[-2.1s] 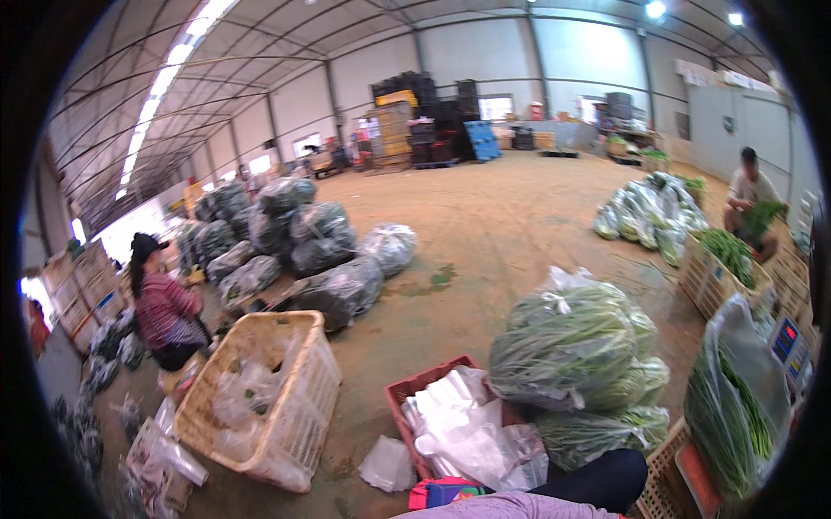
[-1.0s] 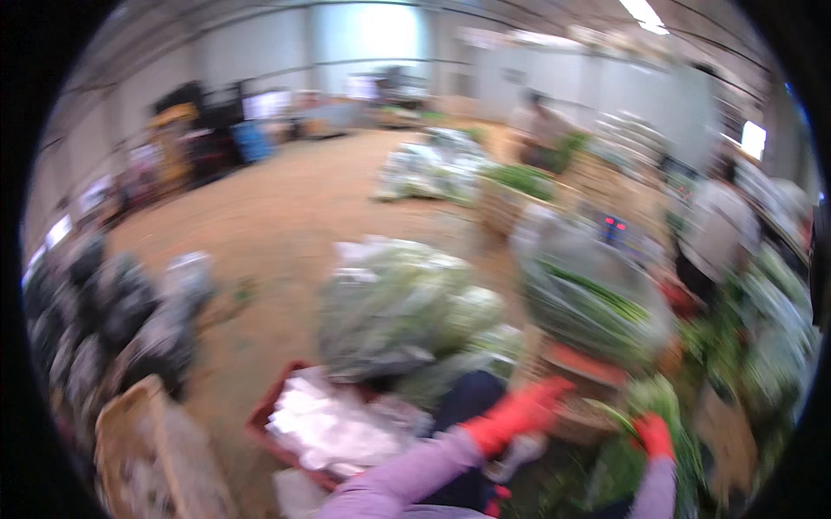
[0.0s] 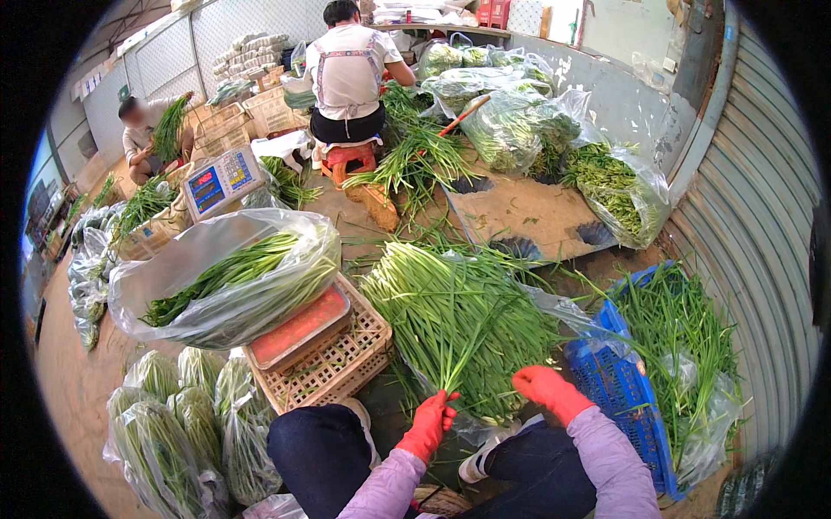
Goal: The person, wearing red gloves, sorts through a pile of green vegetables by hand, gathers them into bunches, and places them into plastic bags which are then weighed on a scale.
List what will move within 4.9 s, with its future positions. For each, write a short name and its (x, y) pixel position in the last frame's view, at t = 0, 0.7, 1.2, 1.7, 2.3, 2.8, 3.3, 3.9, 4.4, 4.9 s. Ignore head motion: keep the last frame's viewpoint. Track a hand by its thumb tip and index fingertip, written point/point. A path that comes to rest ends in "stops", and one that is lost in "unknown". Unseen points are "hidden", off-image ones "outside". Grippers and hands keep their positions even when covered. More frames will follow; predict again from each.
large pile of chives on plastic sheet: (461, 324) (461, 324) (461, 324) (470, 326) (467, 332) (471, 326) (476, 311) stops
thin bunch of chives: (457, 357) (497, 342) (440, 338) (377, 328) (405, 341) (459, 351) (521, 330) (524, 331) (598, 285) (553, 323)
thick bunch of chives: hidden hidden hidden hidden hidden hidden hidden (456, 308) (474, 205) (464, 311)
left hand: (441, 391)/(456, 398) (475, 400)/(474, 395) (437, 375)/(447, 374) (422, 377)/(414, 378) (441, 381)/(436, 379) (490, 392)/(480, 400) (469, 309)/(461, 299) (398, 302)/(399, 300) (411, 251)/(408, 236) (465, 357)/(480, 363)
right hand: (514, 380)/(516, 378) (475, 373)/(484, 395) (458, 403)/(477, 422) (533, 414)/(531, 394) (531, 398)/(529, 395) (558, 370)/(563, 363) (501, 373)/(492, 364) (498, 379)/(488, 376) (582, 328)/(568, 323) (545, 368)/(529, 367)

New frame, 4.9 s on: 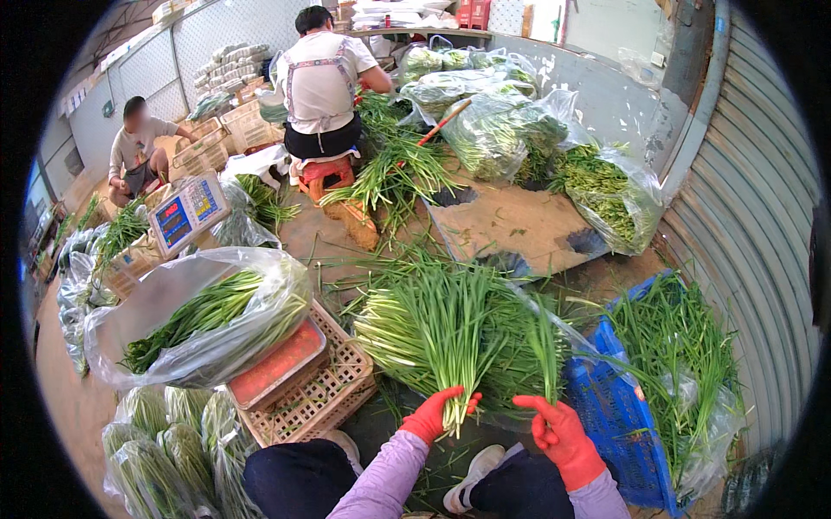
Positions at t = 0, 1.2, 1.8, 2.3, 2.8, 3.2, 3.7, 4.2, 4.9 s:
thick bunch of chives: (454, 337) (464, 341) (461, 349) (447, 334) (446, 334) (393, 343) (428, 354) (362, 343) (386, 366)
left hand: (456, 387)/(473, 390) (457, 419)/(450, 410) (463, 424)/(462, 417) (414, 394)/(423, 389) (456, 393)/(460, 389) (420, 392)/(430, 384) (430, 418)/(439, 408) (413, 416)/(420, 417) (422, 417)/(422, 411)
right hand: (539, 405)/(523, 403) (490, 395)/(492, 394) (450, 444)/(452, 435) (472, 377)/(490, 380) (460, 429)/(469, 424) (456, 457)/(459, 438) (439, 428)/(433, 437) (442, 448)/(447, 436) (444, 486)/(448, 474)

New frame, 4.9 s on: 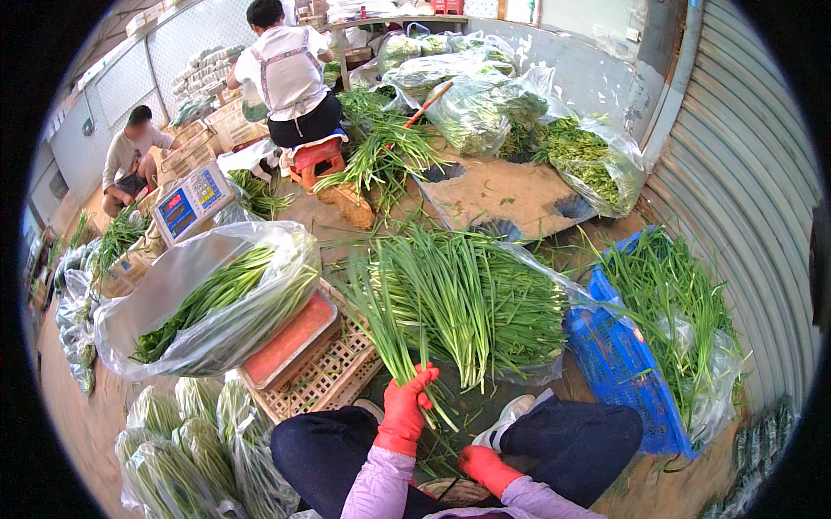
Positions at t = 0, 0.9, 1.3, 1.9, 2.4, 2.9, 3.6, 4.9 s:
thick bunch of chives: (386, 331) (357, 338) (396, 341) (386, 338) (421, 329) (364, 339) (381, 337) (388, 272)
left hand: (426, 376)/(425, 371) (416, 373)/(406, 354) (438, 379)/(441, 370) (432, 376)/(436, 362) (448, 393)/(448, 382) (402, 368)/(411, 372) (424, 367)/(429, 368) (412, 310)/(415, 306)
right hand: (455, 450)/(457, 438) (482, 355)/(495, 362) (487, 371)/(478, 376) (448, 407)/(444, 415) (448, 382)/(441, 381) (470, 355)/(479, 367) (517, 316)/(515, 318) (477, 375)/(477, 383)

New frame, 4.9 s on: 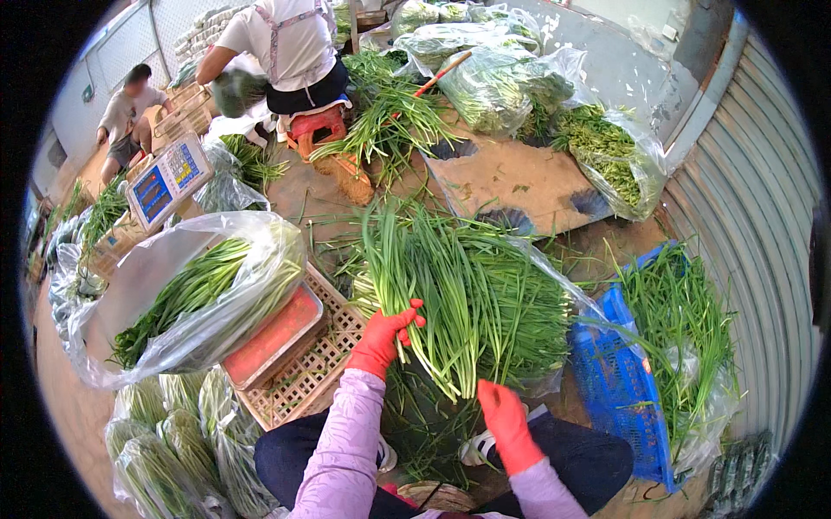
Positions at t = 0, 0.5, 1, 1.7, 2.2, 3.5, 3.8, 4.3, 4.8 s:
thick bunch of chives: (390, 266) (402, 296) (393, 300) (364, 300) (365, 298) (422, 316) (404, 314) (390, 328) (396, 320)
left hand: (413, 312)/(417, 305) (428, 350)/(435, 353) (424, 352)/(426, 346) (398, 344)/(405, 337) (400, 343)/(411, 330) (451, 386)/(451, 370) (414, 397)/(437, 354) (393, 377)/(417, 368) (433, 387)/(436, 373)
right hand: (478, 389)/(476, 393) (468, 343)/(464, 338) (475, 386)/(468, 384) (472, 371)/(469, 382) (530, 365)/(519, 380) (474, 420)/(481, 427) (470, 412)/(469, 404) (473, 356)/(481, 359) (453, 371)/(455, 385)

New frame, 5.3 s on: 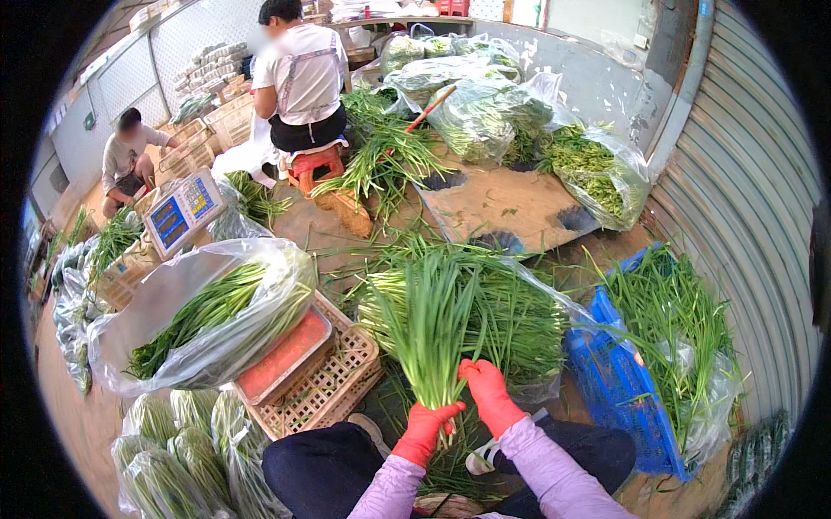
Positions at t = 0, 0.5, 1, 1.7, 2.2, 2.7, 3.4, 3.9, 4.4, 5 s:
clear plastic bag of chives: (205, 317) (205, 317) (205, 317) (205, 317) (195, 323) (217, 315) (217, 329) stops
thick bunch of chives: (431, 337) (378, 318) (428, 344) (477, 348) (209, 151) (199, 313) (217, 331) stops
thick bunch of chives: hidden hidden hidden hidden hidden hidden hidden (437, 321) (433, 331) (508, 299)
left hand: (459, 409)/(453, 401) (428, 388)/(418, 367) (454, 411)/(458, 409) (466, 472)/(462, 429) (186, 325)/(187, 302) (129, 354)/(124, 320) (397, 435)/(405, 400) (392, 418)/(403, 390) (442, 348)/(439, 332) (417, 335)/(414, 318)
right hand: (462, 368)/(461, 373) (495, 382)/(506, 386) (458, 403)/(454, 410) (462, 391)/(450, 386) (209, 282)/(201, 240) (240, 286)/(227, 267) (398, 316)/(398, 279) (399, 329)/(395, 302) (425, 349)/(408, 309) (537, 274)/(535, 253)

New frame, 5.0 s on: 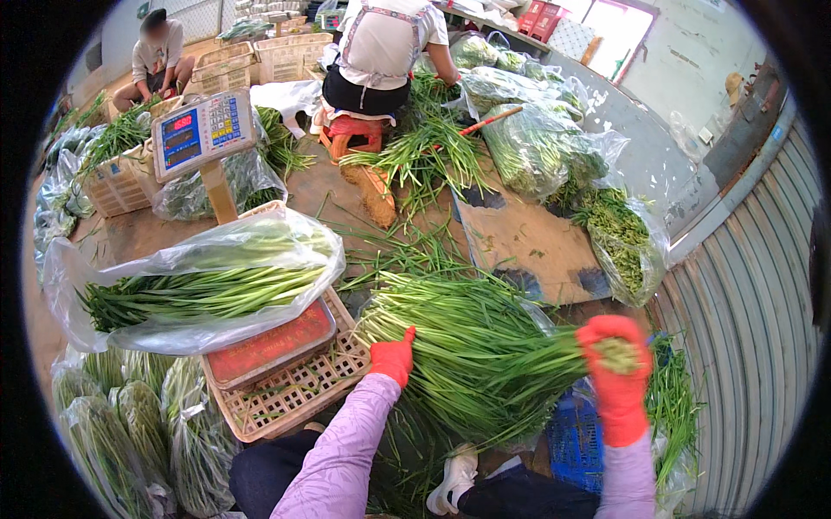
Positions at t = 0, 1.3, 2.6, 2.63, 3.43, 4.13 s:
clear plastic bag of chives: (201, 288) (201, 288) (201, 288) (201, 288) (197, 265) (158, 296)
thick bunch of chives: (552, 363) (457, 380) (479, 389) (484, 391) (202, 261) (156, 307)
left hand: (407, 351)/(408, 331) (444, 452)/(442, 444) outside/(445, 497) (437, 517)/(433, 492) (71, 286)/(69, 262) (363, 481)/(372, 449)
right hand: (588, 348)/(597, 327) (450, 446)/(471, 433) (454, 449)/(443, 436) (458, 444)/(447, 430) (257, 235)/(257, 231) (392, 334)/(402, 311)

